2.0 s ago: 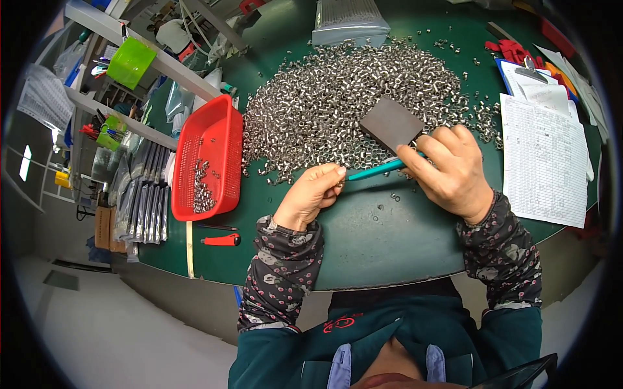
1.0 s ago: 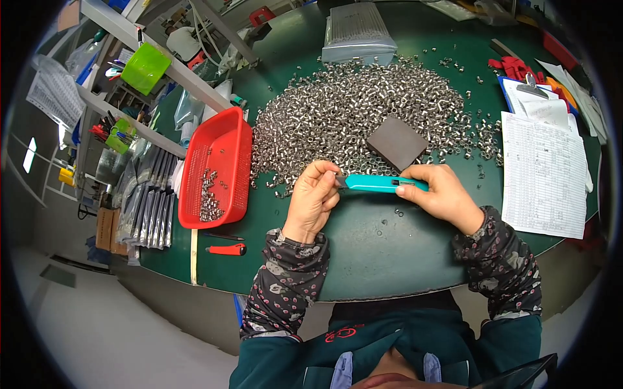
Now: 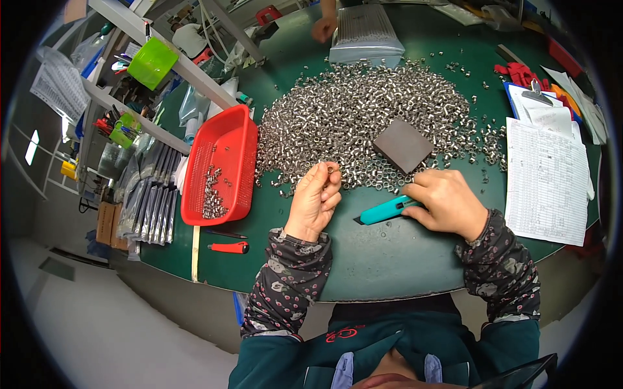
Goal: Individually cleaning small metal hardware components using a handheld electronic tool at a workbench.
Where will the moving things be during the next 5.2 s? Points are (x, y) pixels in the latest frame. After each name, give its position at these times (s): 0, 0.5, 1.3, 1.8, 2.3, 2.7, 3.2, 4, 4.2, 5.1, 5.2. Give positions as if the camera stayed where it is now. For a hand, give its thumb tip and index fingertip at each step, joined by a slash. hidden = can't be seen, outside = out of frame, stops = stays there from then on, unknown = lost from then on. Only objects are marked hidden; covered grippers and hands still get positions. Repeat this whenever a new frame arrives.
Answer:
teal utility knife: (389, 209) (391, 182) (408, 147) (401, 159) (393, 178) (395, 173) (392, 179) (390, 184) stops
small metal ring: hidden hidden hidden (355, 168) (341, 168) (343, 168) (343, 170) (343, 176) (344, 177) (347, 183) (347, 185)
left hand: (320, 163)/(335, 167) (328, 167)/(334, 162) (389, 197)/(391, 188) (348, 170)/(355, 163) (330, 165)/(339, 164) (331, 164)/(341, 165) (332, 165)/(340, 164) (331, 164)/(342, 173) (334, 165)/(344, 175) (344, 173)/(345, 188) (346, 175)/(347, 190)
right hand: (411, 209)/(415, 193) (412, 191)/(418, 175) (423, 163)/(429, 151) (418, 174)/(424, 161) (409, 189)/(416, 179) (410, 186)/(416, 176) (408, 189)/(414, 179) (406, 194)/(412, 185) (407, 194)/(413, 184) (412, 194)/(417, 182) (414, 192)/(419, 180)

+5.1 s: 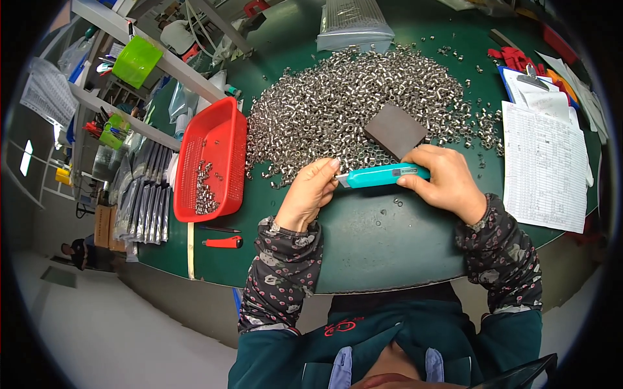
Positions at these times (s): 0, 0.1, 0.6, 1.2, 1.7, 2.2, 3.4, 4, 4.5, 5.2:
teal utility knife: (386, 174) (385, 174) (385, 172) (387, 167) (387, 168) (401, 156) (404, 179) (385, 225) (370, 225) (350, 234)
small metal ring: (338, 171) (339, 174) (348, 180) (337, 160) (337, 164) (340, 155) (340, 132) (346, 136) (350, 133) (342, 139)
left hand: (334, 161)/(337, 177) (336, 163)/(338, 179) (345, 170)/(344, 187) (327, 157)/(332, 154) (327, 160)/(334, 157) (327, 150)/(332, 148) (339, 134)/(338, 135) (342, 137)/(342, 139) (345, 136)/(346, 138) (338, 141)/(340, 144)
right hand: (406, 180)/(411, 168) (407, 179)/(412, 166) (414, 175)/(417, 156) (403, 176)/(409, 164) (404, 178)/(408, 167) (418, 163)/(422, 150) (419, 186)/(420, 167) (406, 219)/(405, 205) (388, 235)/(393, 211) (297, 373)/(272, 365)

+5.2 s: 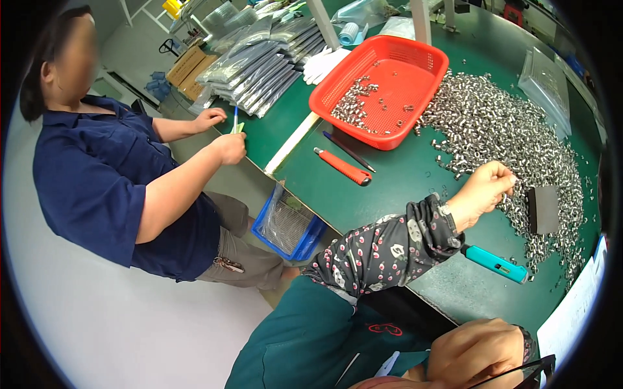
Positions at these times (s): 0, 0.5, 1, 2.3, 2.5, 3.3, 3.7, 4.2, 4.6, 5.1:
small metal ring: (515, 180) (514, 180) (517, 182) (519, 186) (519, 185) (519, 192) (520, 186) (516, 184) (521, 190) (490, 167)
left hand: (512, 179)/(509, 181) (513, 180)/(509, 182) (516, 182)/(512, 184) (517, 189)/(516, 181) (517, 190)/(513, 180) (518, 196)/(515, 187) (519, 183)/(515, 187) (516, 185)/(512, 183) (510, 187)/(507, 180) (491, 158)/(493, 163)
right hand: (479, 386)/(458, 375) outside/(443, 388) outside/(452, 387) outside/(445, 381) outside/(449, 381) outside/(465, 375) outside/(446, 385) outside/(466, 376) outside (500, 277)/(510, 261)

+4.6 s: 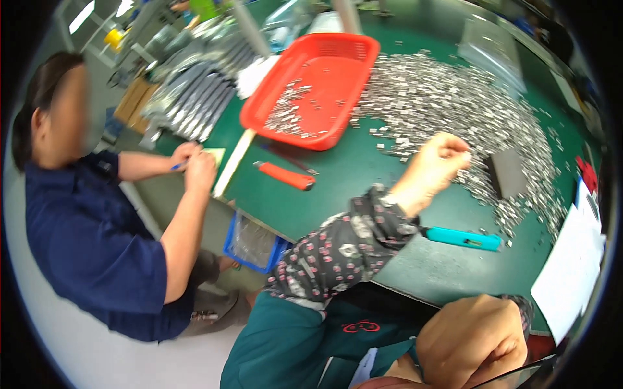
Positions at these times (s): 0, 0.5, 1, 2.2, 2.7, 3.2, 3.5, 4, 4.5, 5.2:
teal utility knife: (461, 238) (448, 235) (438, 240) (468, 200) (468, 200) (465, 201) (464, 203) (463, 199) (464, 198) (476, 189)
small metal ring: (468, 156) (427, 142) (421, 150) (438, 148) (444, 156) (450, 164) (451, 167) (450, 169) (447, 167) (445, 159)
left hand: (455, 156)/(450, 150) (426, 132)/(430, 137) (418, 155)/(417, 149) (432, 141)/(438, 145) (441, 151)/(444, 152) (446, 158)/(448, 158) (447, 161)/(450, 161) (448, 162)/(449, 165) (446, 159)/(445, 167) (441, 150)/(440, 172)
right hand: outside/(439, 388) (463, 252)/(469, 234) (457, 249)/(466, 235) (482, 219)/(493, 201) (480, 220)/(492, 200) (478, 221)/(485, 199) (477, 222)/(483, 200) (477, 221)/(484, 198) (478, 220)/(488, 197) (486, 214)/(499, 191)

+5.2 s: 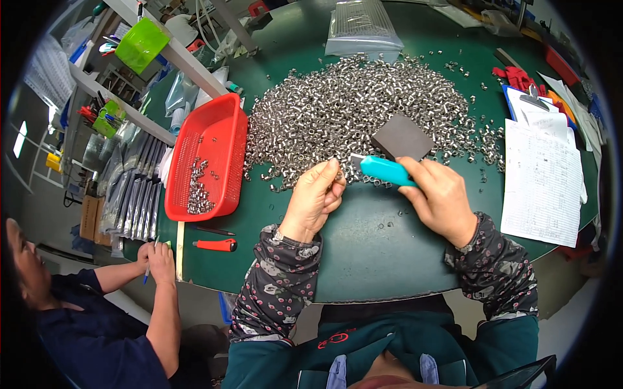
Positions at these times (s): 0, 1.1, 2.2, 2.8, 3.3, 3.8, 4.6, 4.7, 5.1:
teal utility knife: (391, 172) (386, 186) (385, 188) (385, 186) (385, 187) (383, 190) (388, 184) stops
left hand: (330, 160)/(339, 180) (333, 165)/(340, 164) (339, 166)/(342, 173) (336, 165)/(340, 180) (331, 161)/(340, 178) (336, 164)/(342, 180) (331, 162)/(338, 178) (332, 162)/(340, 174) (331, 164)/(338, 164)
right hand: (404, 194)/(404, 167) (400, 203)/(398, 178) (398, 204)/(396, 179) (403, 200)/(397, 174) (399, 204)/(396, 177) (397, 205)/(394, 182) (403, 199)/(399, 173) stops

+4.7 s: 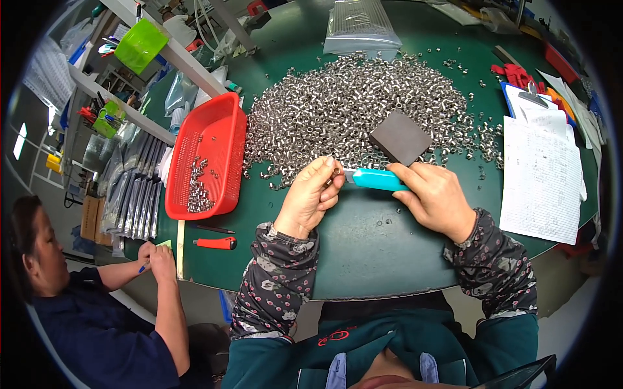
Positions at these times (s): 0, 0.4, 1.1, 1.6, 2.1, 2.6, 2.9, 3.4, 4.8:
teal utility knife: (386, 180) (385, 182) (383, 185) (394, 162) (403, 158) (389, 177) (384, 183) (402, 160) (383, 184)
small metal ring: (335, 166) (337, 167) (341, 172) (337, 174) (351, 173) (340, 163) (339, 167) stops
left hand: (330, 160)/(338, 171) (329, 161)/(336, 161) (336, 164)/(341, 172) (331, 161)/(338, 182) (340, 167)/(352, 173) (329, 160)/(339, 157) (330, 162)/(340, 161) (332, 166)/(334, 170) (334, 163)/(341, 162)
right hand: (400, 196)/(396, 171) (400, 198)/(396, 174) (396, 200)/(392, 177) (404, 183)/(405, 157) (398, 179)/(412, 155) (397, 193)/(404, 169) (396, 197)/(399, 179) (411, 176)/(415, 156) (397, 196)/(396, 178)

